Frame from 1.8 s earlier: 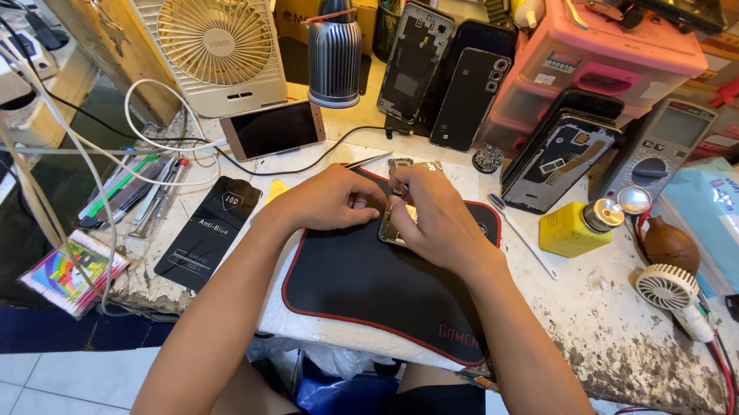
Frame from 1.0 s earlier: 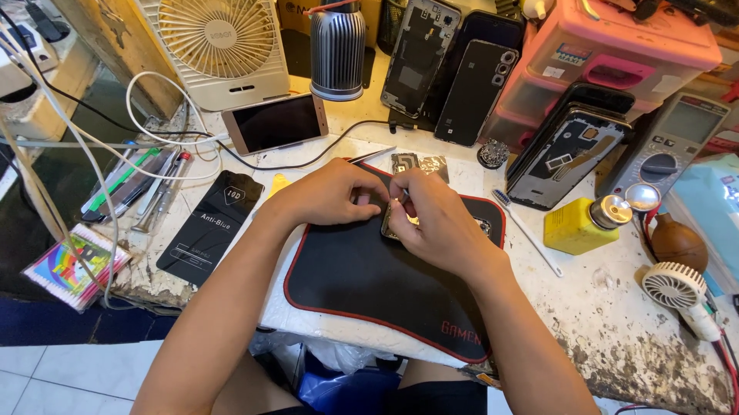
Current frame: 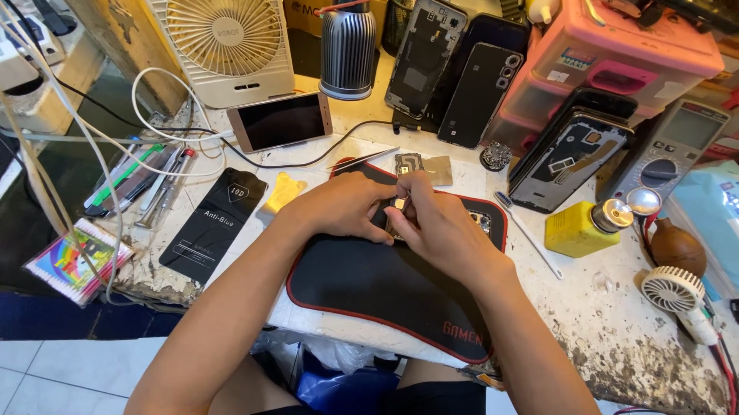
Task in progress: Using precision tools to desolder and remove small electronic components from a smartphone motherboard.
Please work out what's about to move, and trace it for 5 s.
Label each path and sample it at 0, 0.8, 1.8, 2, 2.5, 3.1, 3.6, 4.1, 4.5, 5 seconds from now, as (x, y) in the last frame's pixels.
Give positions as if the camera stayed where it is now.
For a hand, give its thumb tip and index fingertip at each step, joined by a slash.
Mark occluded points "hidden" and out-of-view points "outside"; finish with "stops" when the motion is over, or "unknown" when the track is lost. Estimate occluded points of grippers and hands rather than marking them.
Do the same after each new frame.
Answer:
left hand: (392, 244)/(391, 210) (384, 231)/(395, 205) (374, 207)/(394, 191) (374, 208)/(393, 195) (384, 221)/(397, 207) (398, 221)/(400, 223) (392, 219)/(394, 222) (386, 208)/(401, 205) stops
right hand: (397, 213)/(402, 197) (395, 205)/(395, 197) (401, 200)/(397, 190) (397, 198)/(400, 188) (409, 201)/(411, 188) (409, 201)/(407, 190) (404, 203)/(412, 189) (408, 217)/(410, 199) (408, 207)/(411, 197) (405, 204)/(412, 195)

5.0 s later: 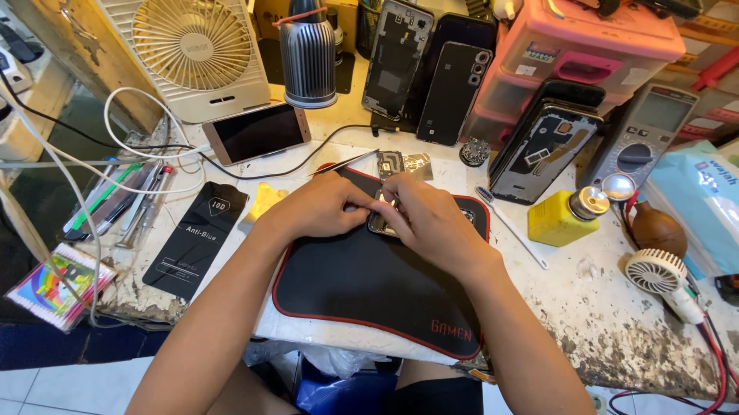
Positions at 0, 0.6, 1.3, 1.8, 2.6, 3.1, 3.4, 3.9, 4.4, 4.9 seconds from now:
small precision screwdriver: (394, 201) (393, 197) (395, 202) (409, 198) (412, 221) (412, 222) (412, 222) (402, 199) (407, 218) (404, 223)
left hand: (365, 212)/(383, 211) (364, 211)/(383, 206) (373, 223)/(386, 204) (376, 211)/(371, 212) (366, 188)/(366, 199) (368, 192)/(367, 200) (368, 193)/(369, 200) (375, 196)/(376, 199) (344, 187)/(327, 205) (347, 193)/(329, 205)
right hand: (383, 205)/(389, 196) (386, 202)/(389, 193) (400, 195)/(405, 183) (414, 198)/(421, 194) (415, 225)/(411, 220) (419, 228)/(410, 219) (416, 227)/(405, 219) (407, 211)/(403, 195) (403, 227)/(396, 215) (400, 232)/(397, 223)

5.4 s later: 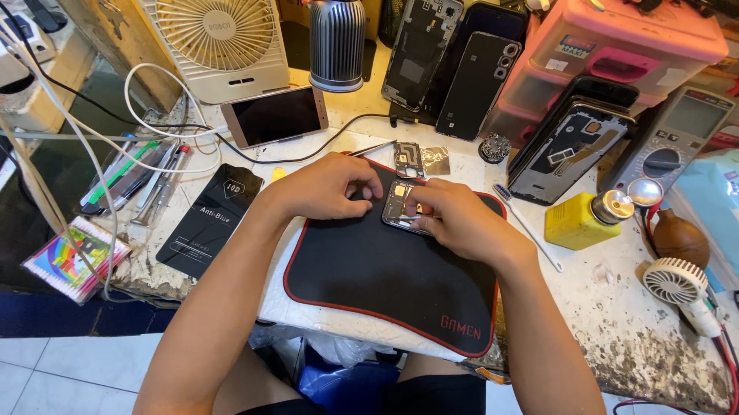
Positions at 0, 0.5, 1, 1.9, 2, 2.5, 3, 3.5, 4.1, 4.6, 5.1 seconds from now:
small precision screwdriver: (418, 217) (415, 205) (417, 199) (417, 209) (415, 208) (412, 191) (417, 203) (410, 188) (415, 186) (410, 183) (423, 187)
left hand: (366, 204)/(377, 197) (381, 214)/(389, 210) (368, 183)/(372, 190) (352, 184)/(340, 193) (351, 187)/(340, 195) (383, 185)/(386, 186) (360, 180)/(343, 192) (380, 186)/(385, 185) (358, 176)/(349, 184) (388, 176)/(391, 176) (367, 164)/(371, 168)
right hand: (417, 224)/(414, 215) (414, 214)/(415, 205) (414, 205)/(410, 193) (418, 213)/(414, 202) (418, 214)/(415, 202) (412, 200)/(411, 187) (418, 211)/(418, 199) (408, 197)/(407, 186) (421, 196)/(416, 183) (408, 191)/(407, 179) (424, 194)/(426, 183)

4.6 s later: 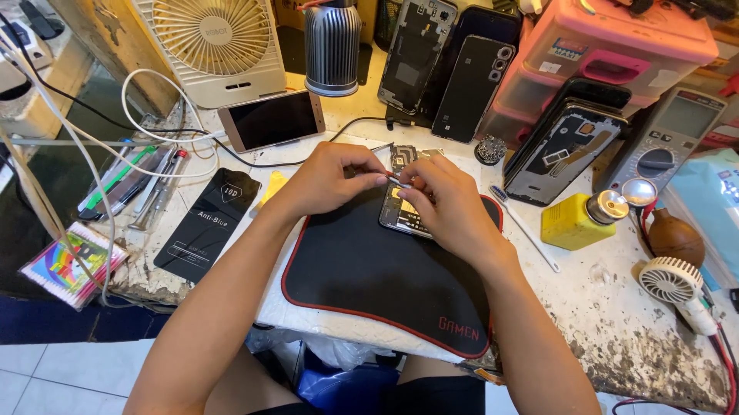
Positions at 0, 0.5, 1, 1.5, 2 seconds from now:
small precision screwdriver: (406, 184) (420, 189) (420, 187) (406, 179) (385, 214)
left hand: (385, 178)/(387, 178) (363, 166)/(367, 170) (367, 182)/(372, 167) (378, 159)/(382, 168) (370, 175)/(370, 171)
right hand: (404, 193)/(403, 181) (420, 195)/(422, 185) (423, 197)/(422, 184) (413, 182)/(403, 169) (386, 219)/(382, 221)

